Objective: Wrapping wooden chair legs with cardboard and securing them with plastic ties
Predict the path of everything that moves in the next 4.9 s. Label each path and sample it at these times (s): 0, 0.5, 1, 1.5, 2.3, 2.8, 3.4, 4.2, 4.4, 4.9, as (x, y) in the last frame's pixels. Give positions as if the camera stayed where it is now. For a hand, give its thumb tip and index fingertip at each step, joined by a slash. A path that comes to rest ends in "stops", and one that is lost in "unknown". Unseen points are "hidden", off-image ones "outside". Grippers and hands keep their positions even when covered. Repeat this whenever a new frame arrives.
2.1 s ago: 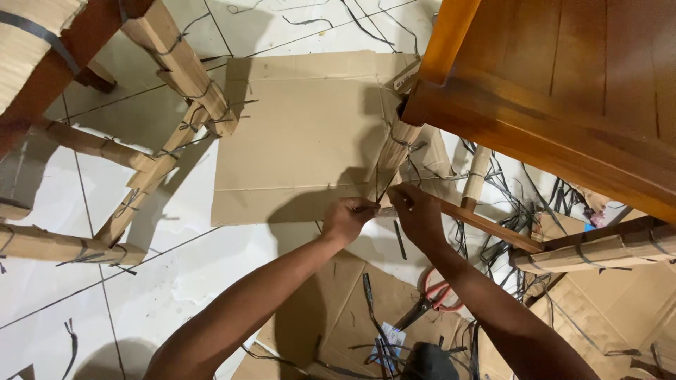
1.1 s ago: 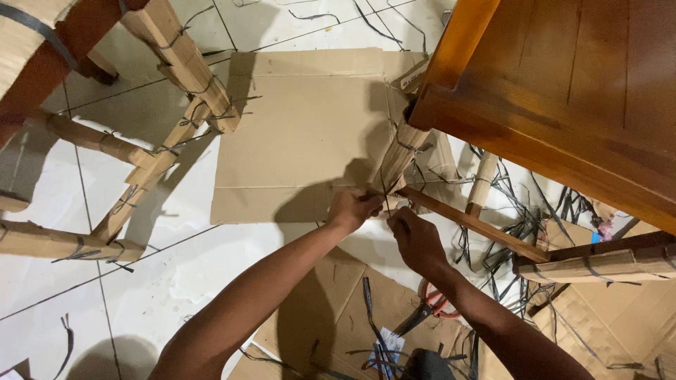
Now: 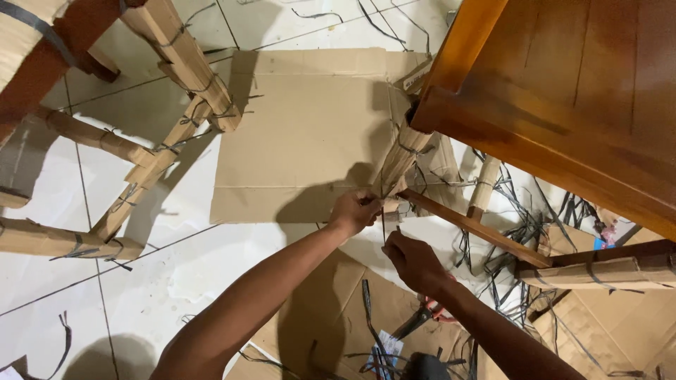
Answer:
black plastic tie: (382, 209) (381, 202) (382, 202) (386, 200) (389, 186) (386, 184) (384, 196) (393, 193) (392, 190) (393, 185)
left hand: (380, 202)/(382, 203) (378, 199)/(380, 200) (377, 205)/(382, 208) (375, 208)/(379, 213) (384, 181)/(389, 192) (383, 188)/(389, 192) (365, 197)/(364, 206) (366, 157)/(365, 175) (373, 163)/(373, 183) (373, 155)/(373, 177)
right hand: (389, 248)/(387, 250) (391, 198)/(395, 197) (383, 193)/(385, 193) (392, 195)/(390, 192) (394, 192)/(392, 194) (392, 190)/(391, 194) (400, 198)/(400, 194) (417, 192)/(414, 195) (408, 195)/(409, 199) (413, 180)/(411, 198)

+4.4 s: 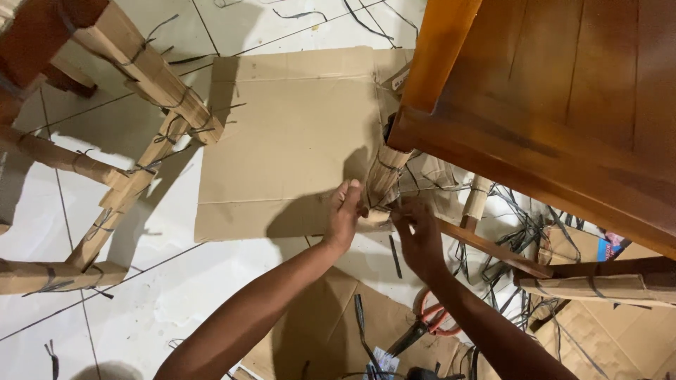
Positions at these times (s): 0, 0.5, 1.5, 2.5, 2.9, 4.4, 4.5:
black plastic tie: (378, 207) (377, 204) (375, 203) (383, 198) stops
left hand: (357, 180)/(358, 200) (355, 173)/(356, 196) (366, 203)/(366, 211) (375, 201)/(360, 211) (376, 198)/(363, 212) (383, 220)/(389, 220) (380, 217)/(383, 219)
right hand: (395, 211)/(397, 215) (398, 198)/(397, 217) (406, 156)/(403, 174) (400, 153)/(395, 165) (400, 171)/(394, 184) (385, 204)/(381, 198) (385, 203)/(384, 202)

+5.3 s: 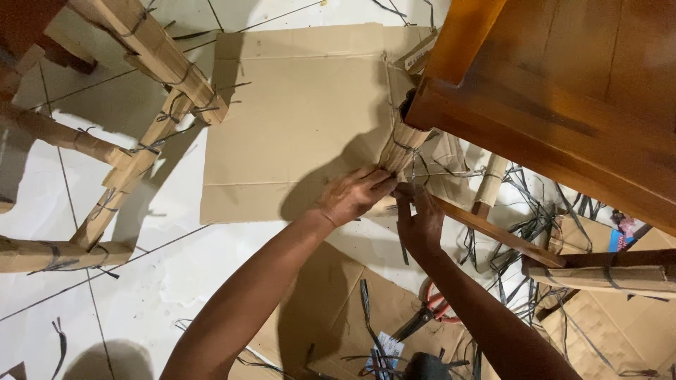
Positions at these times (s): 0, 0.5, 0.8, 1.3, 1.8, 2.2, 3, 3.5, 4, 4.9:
left hand: (388, 186)/(393, 183) (392, 187)/(396, 180) (392, 185)/(396, 180) (394, 183)/(398, 180) (398, 184)/(394, 180) (393, 189)/(393, 189) (375, 180)/(376, 180) (396, 194)/(398, 193) (399, 186)/(397, 191) (394, 212)/(396, 194)
right hand: (397, 190)/(397, 193) (401, 181)/(409, 189) (396, 183)/(397, 188) (398, 184)/(401, 188) (399, 193)/(400, 187) (397, 194)/(391, 188) (419, 181)/(423, 182) (436, 151)/(430, 165) (378, 155)/(384, 149) (409, 154)/(408, 150)

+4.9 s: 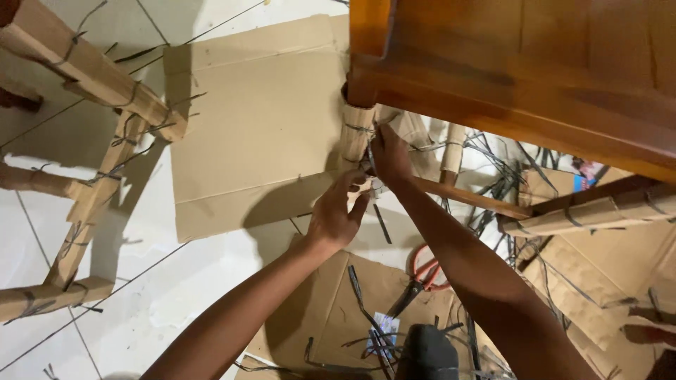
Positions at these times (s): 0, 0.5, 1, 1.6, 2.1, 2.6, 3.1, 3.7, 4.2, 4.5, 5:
black plastic tie: hidden hidden hidden (554, 303) (535, 286) (479, 272) (440, 260) (384, 251) (375, 219) (364, 189) (365, 193)
left hand: (364, 194)/(363, 176) (407, 255)/(416, 239) (464, 280)/(469, 273) (484, 294)/(489, 291) (464, 286)/(465, 280) (464, 268)/(464, 264) (426, 230)/(428, 242) (363, 221)/(367, 225) (363, 213)/(364, 210) (363, 184)/(342, 147) (367, 176)/(358, 148)
right hand: (374, 137)/(372, 133) (450, 227)/(450, 227) (510, 318)/(513, 306) (542, 323)/(537, 308) (527, 309)/(530, 299) (481, 290)/(474, 278) (449, 275)/(445, 276) (408, 283)/(407, 282) (389, 232)/(382, 230) (370, 206)/(369, 188) (357, 204)/(360, 183)

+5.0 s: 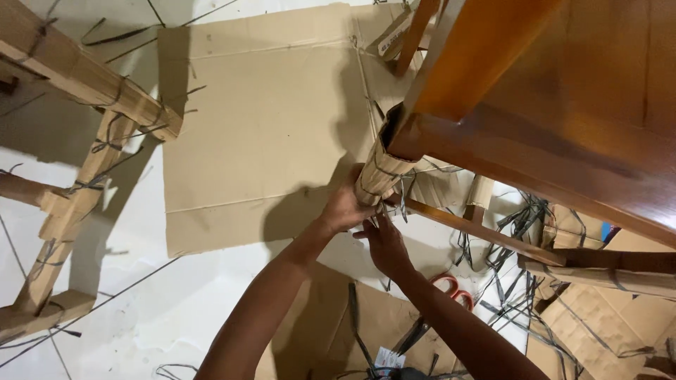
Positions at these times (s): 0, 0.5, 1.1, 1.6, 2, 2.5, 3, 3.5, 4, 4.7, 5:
black plastic tie: (376, 216) (390, 218) (385, 211) (381, 214) (382, 211) (364, 206) (361, 206) (360, 215) (360, 218) (359, 215) (357, 213)
left hand: (380, 200)/(372, 168) (380, 191)/(375, 173) (384, 191)/(376, 174) (379, 196)/(378, 164) (380, 202)/(368, 178) (347, 202)/(356, 192) (346, 200)/(350, 200) (360, 221)/(363, 222) (361, 223)/(363, 224) (359, 222)/(367, 219) (357, 222)/(357, 222)
right hand: (365, 226)/(370, 202) (407, 226)/(400, 222) (388, 202)/(391, 193) (382, 205)/(384, 203) (387, 210)/(390, 211) (374, 211)/(365, 208) (374, 216)/(374, 196) (370, 224)/(366, 225) (363, 238)/(363, 241) (369, 215)/(366, 211) (369, 216)/(364, 212)

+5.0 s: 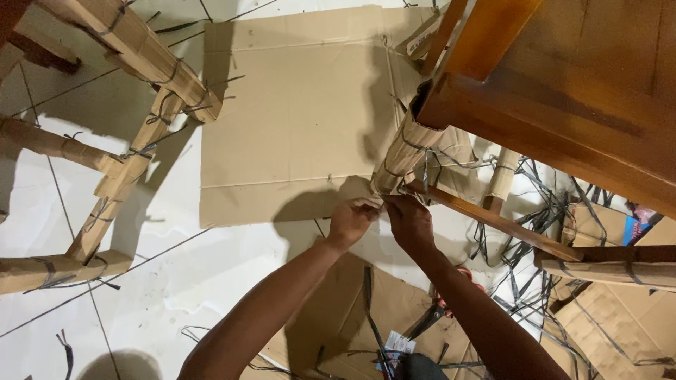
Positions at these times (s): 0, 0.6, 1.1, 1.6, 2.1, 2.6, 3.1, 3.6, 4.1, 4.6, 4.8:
left hand: (377, 207)/(378, 207) (374, 194)/(378, 205) (372, 191)/(373, 193) (379, 206)/(379, 201) (378, 201)/(376, 203) (372, 205)/(373, 209) (382, 202)/(384, 206) (378, 212)/(382, 210) (373, 201)/(380, 199) stops
right hand: (389, 203)/(385, 199) (388, 200)/(386, 198) (383, 202)/(387, 201) (389, 203)/(386, 202) (389, 205)/(391, 204) (402, 206)/(402, 205) (397, 197)/(395, 199) (400, 198)/(395, 191) (395, 197)/(399, 210) (397, 198)/(398, 200) (400, 197)/(397, 196)

